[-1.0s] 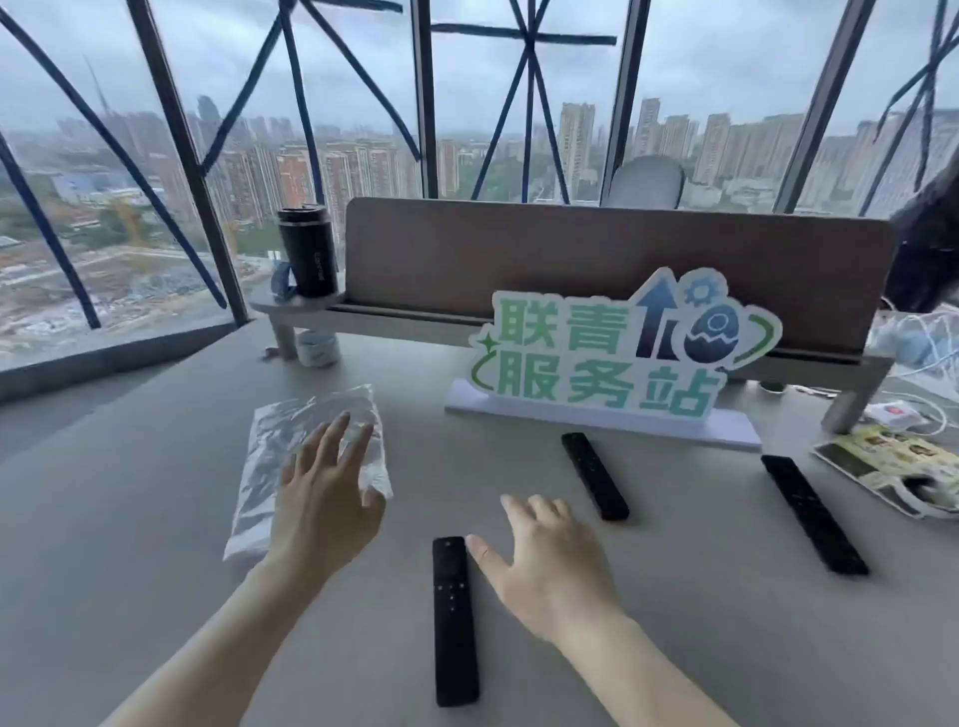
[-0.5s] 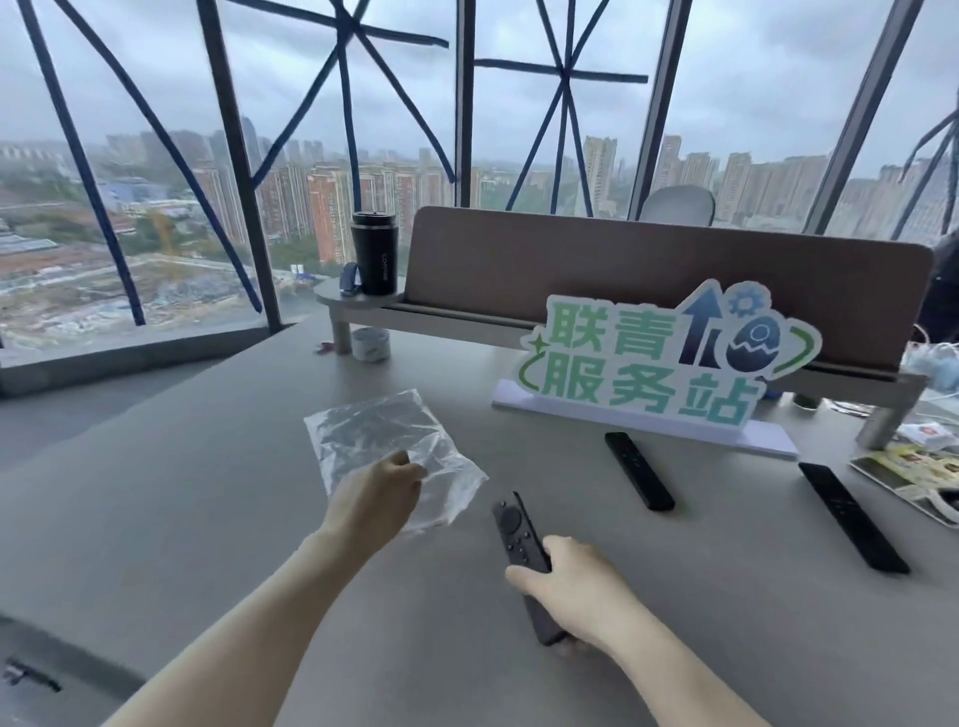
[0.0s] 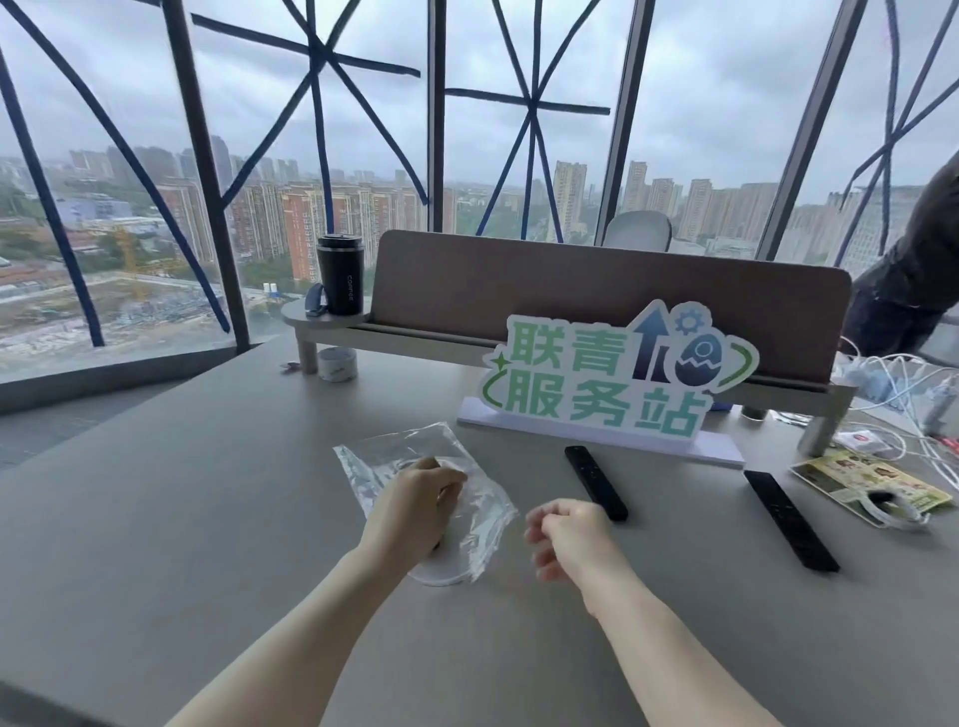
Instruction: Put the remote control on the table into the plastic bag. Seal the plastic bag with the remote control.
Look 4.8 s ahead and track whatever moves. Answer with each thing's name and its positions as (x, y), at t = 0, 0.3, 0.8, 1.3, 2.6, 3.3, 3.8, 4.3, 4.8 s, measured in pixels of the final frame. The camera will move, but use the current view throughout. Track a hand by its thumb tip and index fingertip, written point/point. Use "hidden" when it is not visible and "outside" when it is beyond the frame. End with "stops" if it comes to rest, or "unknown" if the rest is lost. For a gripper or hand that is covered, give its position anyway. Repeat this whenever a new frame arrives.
clear plastic zip bag: (432, 499) (448, 494) (473, 480) (517, 503) (528, 512) (566, 483) (672, 517) (722, 536) (756, 539)
black remote control: (446, 515) (426, 480) (440, 481) hidden hidden hidden hidden hidden hidden
black remote control: (596, 483) (594, 479) (641, 499) (543, 519) hidden hidden hidden hidden hidden
left hand: (455, 486)/(471, 485) (486, 486)/(499, 479) (526, 433)/(536, 430) (560, 455)/(570, 457) (559, 493)/(554, 517) (512, 443)/(513, 429) (555, 406)/(563, 398) (626, 408)/(631, 405) (648, 393)/(646, 391)
right hand: (555, 531)/(527, 528) (608, 485)/(627, 503) (667, 514)/(695, 540) (651, 533)/(632, 537) (649, 535)/(635, 532) (686, 440)/(661, 433) (755, 375)/(726, 363) (650, 394)/(647, 378) (672, 383)/(677, 395)

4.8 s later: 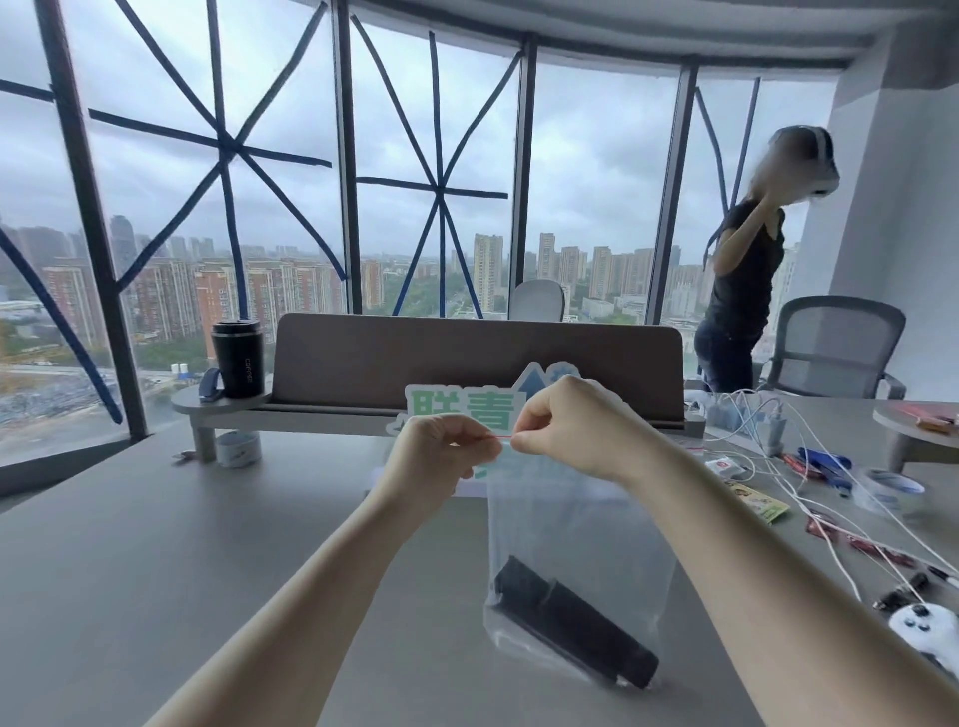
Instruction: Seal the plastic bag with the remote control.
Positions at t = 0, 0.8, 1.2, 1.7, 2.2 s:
clear plastic zip bag: (577, 562) (541, 542) (477, 523) (432, 536) (292, 442)
left hand: (498, 446)/(497, 445) (480, 415)/(479, 423) (400, 404)/(404, 411) (341, 407)/(341, 414) (213, 381)/(210, 378)
right hand: (512, 436)/(518, 446) (533, 418)/(541, 432) (564, 437)/(574, 454) (518, 418)/(551, 438) (348, 362)/(357, 377)

